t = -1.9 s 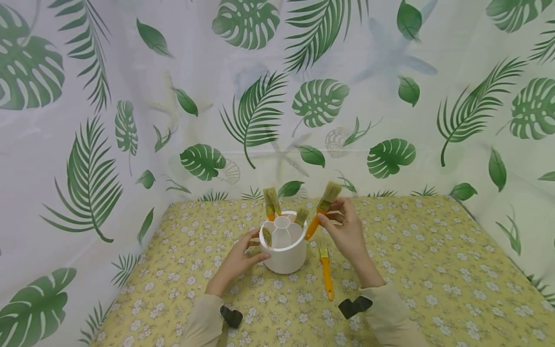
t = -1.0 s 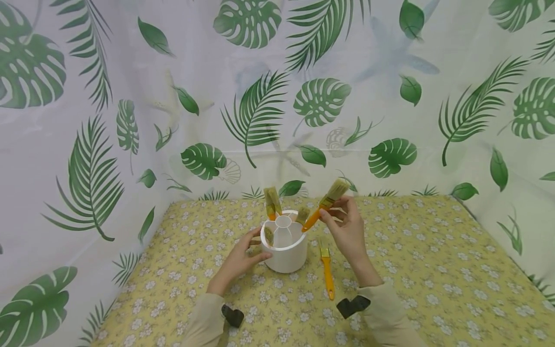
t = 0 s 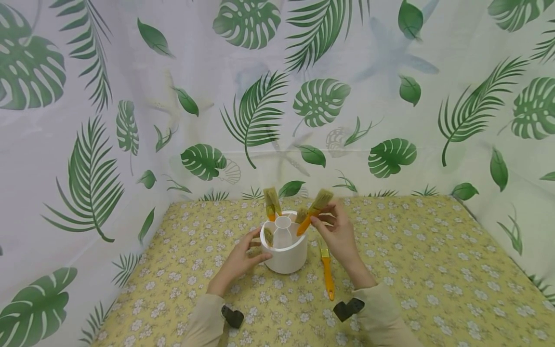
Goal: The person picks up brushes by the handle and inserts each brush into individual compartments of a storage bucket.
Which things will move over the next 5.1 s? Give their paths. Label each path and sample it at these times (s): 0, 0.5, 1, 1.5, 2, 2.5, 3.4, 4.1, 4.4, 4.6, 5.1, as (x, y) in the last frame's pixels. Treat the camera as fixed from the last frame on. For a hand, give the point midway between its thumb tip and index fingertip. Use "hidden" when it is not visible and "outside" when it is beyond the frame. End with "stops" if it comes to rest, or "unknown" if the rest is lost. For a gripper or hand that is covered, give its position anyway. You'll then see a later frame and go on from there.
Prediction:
orange-handled paintbrush: (313, 212) (311, 215) (307, 217) (304, 219) (303, 220) (294, 225) stops
right hand: (320, 209) (318, 213) (314, 215) (312, 216) (312, 217) (310, 217) (317, 215) (326, 213) (329, 211) stops

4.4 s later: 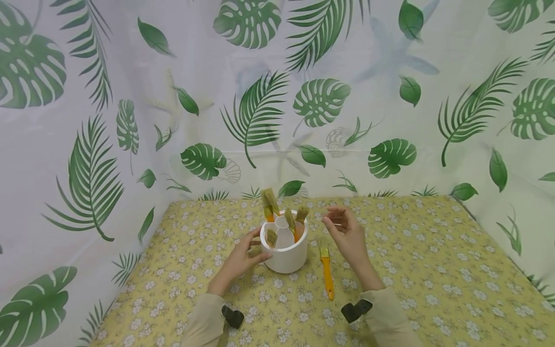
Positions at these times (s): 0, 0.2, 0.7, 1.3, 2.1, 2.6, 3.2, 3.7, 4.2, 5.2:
right hand: (329, 211) (331, 211) (333, 211) (332, 215) (332, 219) (331, 223) (330, 227) (331, 229) (331, 233) (331, 239)

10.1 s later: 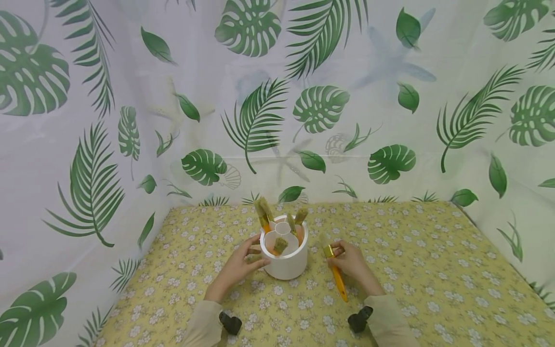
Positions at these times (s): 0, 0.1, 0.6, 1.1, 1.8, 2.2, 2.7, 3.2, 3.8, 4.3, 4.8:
orange-handled paintbrush: (334, 267) (334, 266) (336, 265) (336, 262) (336, 258) (335, 256) (332, 251) (333, 249) (331, 244) (329, 240) (328, 235)
right hand: (333, 248) (333, 247) (335, 244) (336, 242) (336, 238) (335, 236) (333, 231) (334, 229) (333, 224) (331, 222) (331, 217)

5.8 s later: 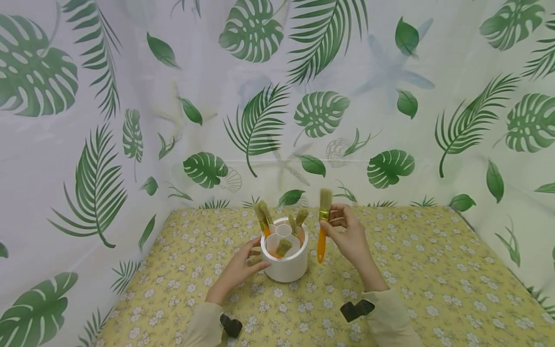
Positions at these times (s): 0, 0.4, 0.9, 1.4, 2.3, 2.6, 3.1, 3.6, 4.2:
orange-handled paintbrush: (323, 226) (321, 223) (317, 221) (313, 221) (307, 224) (306, 226) (304, 229) (303, 232) (302, 233)
right hand: (329, 213) (327, 211) (324, 211) (321, 212) (316, 217) (315, 219) (313, 222) (312, 225) (310, 226)

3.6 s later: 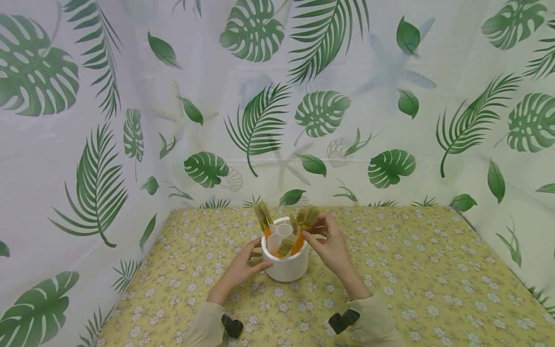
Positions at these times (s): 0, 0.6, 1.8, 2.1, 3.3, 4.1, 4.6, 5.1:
orange-handled paintbrush: (304, 231) (302, 233) (300, 241) stops
left hand: (277, 243) (277, 242) (275, 240) (273, 236) (269, 227) (268, 222) (269, 217) unknown
right hand: (313, 224) (311, 226) (317, 222) (322, 219) (329, 213) (331, 210) (332, 207) (332, 205)

